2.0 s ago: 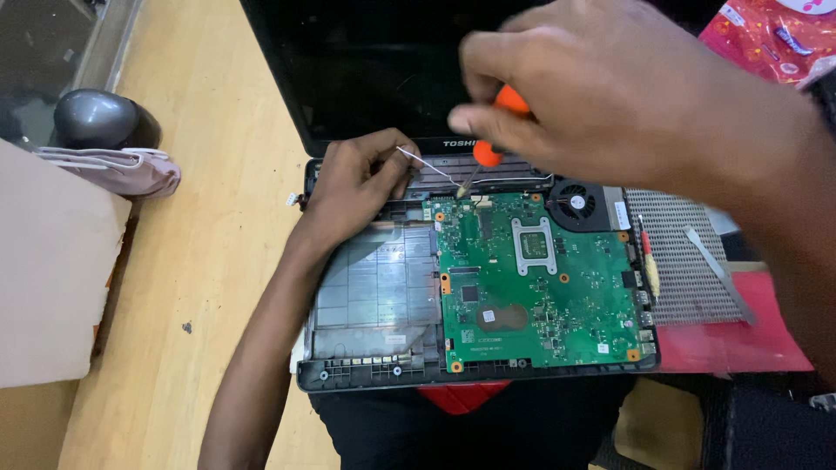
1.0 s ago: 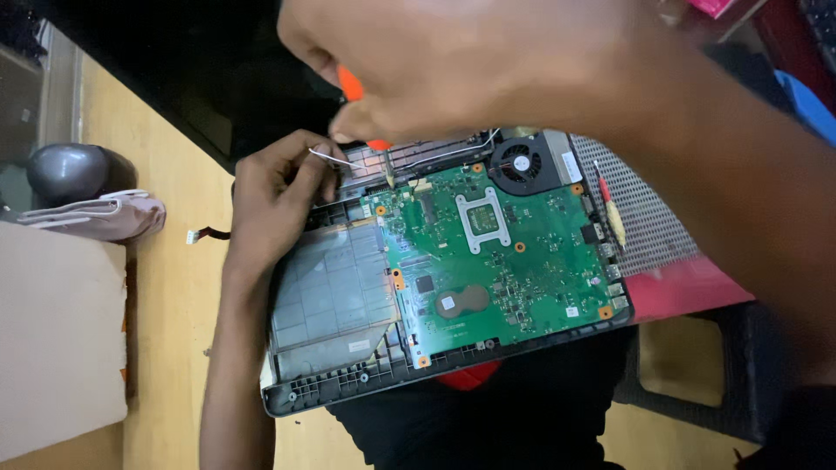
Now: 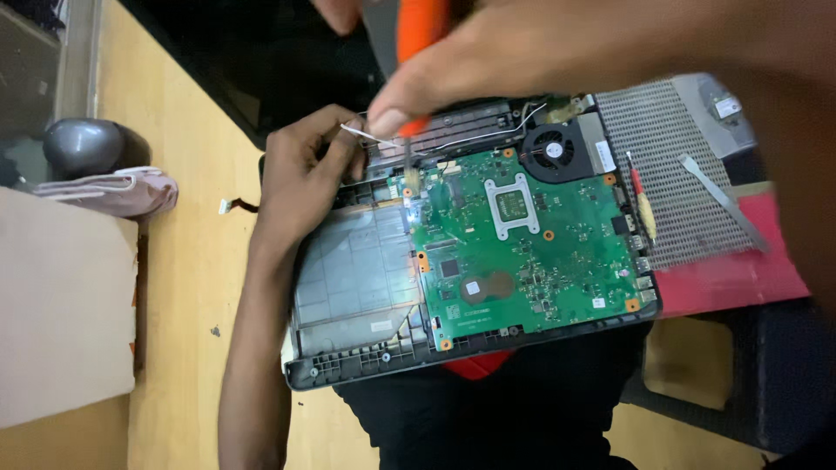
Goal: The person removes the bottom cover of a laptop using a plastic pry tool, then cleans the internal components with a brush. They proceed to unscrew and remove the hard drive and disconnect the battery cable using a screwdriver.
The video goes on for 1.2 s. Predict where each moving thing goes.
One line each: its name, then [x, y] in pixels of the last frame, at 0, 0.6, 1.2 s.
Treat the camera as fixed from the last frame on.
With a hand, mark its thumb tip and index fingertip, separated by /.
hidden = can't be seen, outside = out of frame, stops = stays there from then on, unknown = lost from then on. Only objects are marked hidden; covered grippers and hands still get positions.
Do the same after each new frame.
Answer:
orange and black screwdriver: [411, 104] [440, 247] [453, 291]
thin white wire: [368, 136] [380, 143] [415, 179]
left hand: [356, 131]/[368, 155] [352, 130]/[369, 149] [351, 213]/[372, 153]
right hand: [377, 132]/[442, 144] [428, 249]/[428, 218] [485, 357]/[435, 262]

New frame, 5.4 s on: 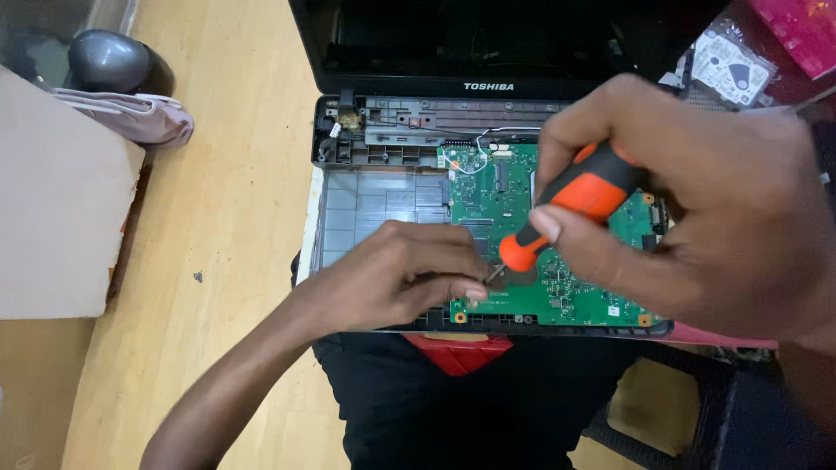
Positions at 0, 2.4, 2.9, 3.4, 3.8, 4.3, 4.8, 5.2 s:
orange and black screwdriver: hidden hidden [507, 304] [500, 280] [610, 206] [605, 144] [681, 138] [743, 129]
left hand: [483, 300]/[499, 286] [496, 349]/[511, 341] [493, 355]/[508, 337] [493, 350]/[496, 333] [454, 291]/[474, 271] [459, 241]/[429, 256] [446, 206]/[425, 210] [304, 29]/[316, 69]

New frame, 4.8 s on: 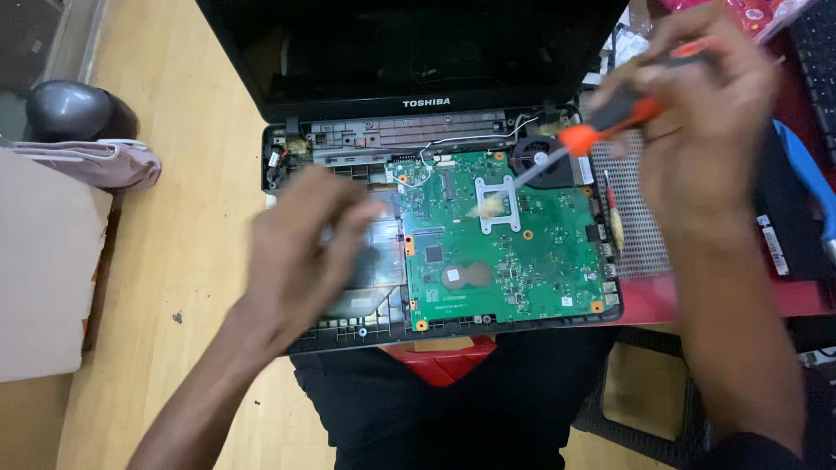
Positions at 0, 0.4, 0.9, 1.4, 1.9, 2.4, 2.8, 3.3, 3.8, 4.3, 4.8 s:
orange and black screwdriver: [590, 132] [656, 118] [650, 114] [647, 118] [639, 192] [665, 195] [731, 152] outside [792, 98] [684, 114] [674, 103]
left hand: [379, 216]/[364, 222] [230, 65]/[251, 101] [233, 63]/[239, 107] [234, 70]/[239, 114] [384, 283]/[387, 266] [393, 266]/[395, 263] [438, 286]/[451, 270] [680, 144]/[686, 156] [673, 168]/[657, 196] [581, 192]/[574, 193] [575, 164]/[568, 153]
right hand: [642, 77]/[648, 56] [623, 31]/[616, 35] [617, 24]/[625, 17] [620, 48]/[652, 40] [623, 89]/[620, 108] [681, 96]/[672, 94] [829, 31]/[783, 56] outside outside [734, 50]/[756, 55] [746, 49]/[778, 59]

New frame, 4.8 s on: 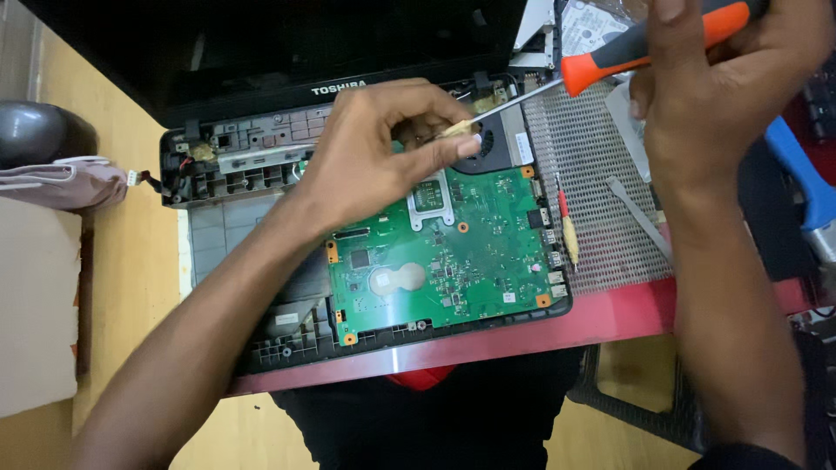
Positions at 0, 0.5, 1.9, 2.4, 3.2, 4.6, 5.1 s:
orange and black screwdriver: [590, 67] [657, 118] [737, 138] [612, 186] [611, 196] stops
small red and yellow pry tool: [567, 226] [567, 226] [567, 226] [567, 226] [588, 199] [473, 119] [472, 121]
left hand: [479, 150]/[476, 137] [420, 85]/[445, 69] [327, 245]/[338, 222] [355, 260]/[350, 217] [343, 265]/[350, 227] [396, 145]/[390, 130] [398, 142]/[391, 131]
right hand: outside/[702, 1] [708, 22]/[753, 40] [679, 25]/[687, 55] [567, 123]/[595, 87] [581, 182]/[584, 182] [447, 138]/[434, 132] [444, 136]/[433, 135]

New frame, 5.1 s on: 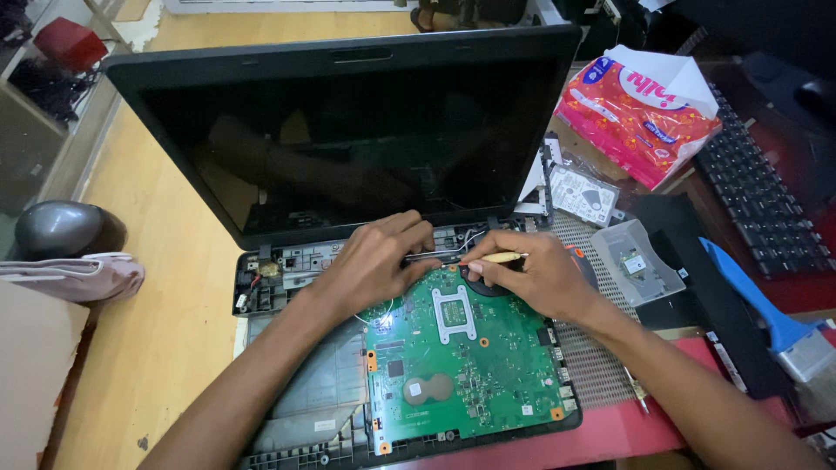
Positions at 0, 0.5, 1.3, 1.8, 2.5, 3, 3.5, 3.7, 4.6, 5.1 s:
small red and yellow pry tool: [494, 258] [490, 257] [491, 259] [489, 260] [487, 260] [488, 262] [496, 262] [495, 262] [538, 252] [553, 247]
left hand: [434, 269]/[428, 261] [434, 270]/[431, 261] [434, 268]/[432, 261] [431, 269]/[429, 262] [432, 269]/[429, 260] [435, 272]/[431, 264] [436, 265]/[432, 260] [434, 261]/[434, 260] [442, 270]/[438, 271] [438, 247]/[442, 244]
right hand: [473, 269]/[464, 267] [469, 268]/[461, 267] [470, 265]/[462, 272] [468, 266]/[461, 276] [469, 266]/[464, 275] [467, 269]/[460, 269] [474, 265]/[467, 273] [475, 265]/[467, 268] [514, 244]/[504, 241] [526, 240]/[528, 254]

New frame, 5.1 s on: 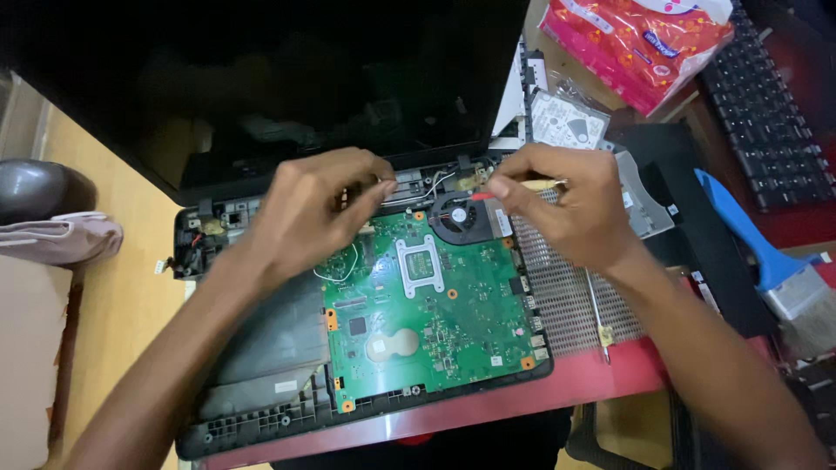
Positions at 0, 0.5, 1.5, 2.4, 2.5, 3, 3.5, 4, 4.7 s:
small red and yellow pry tool: [517, 189] [521, 183] [479, 206] [497, 171] [511, 160] [517, 191] [509, 192] stops
left hand: [389, 194]/[393, 191] [354, 373]/[349, 338] [357, 349]/[323, 313] [329, 342]/[321, 302] [329, 342]/[321, 303] [331, 315]/[316, 301] [323, 310]/[314, 299] [392, 398]/[365, 310] [391, 401]/[346, 335]
right hand: [487, 182]/[490, 198] [498, 200]/[504, 190] [487, 224]/[463, 204] [515, 182]/[491, 170] [522, 169]/[507, 162] [490, 198]/[514, 211] [497, 199]/[511, 215] stops

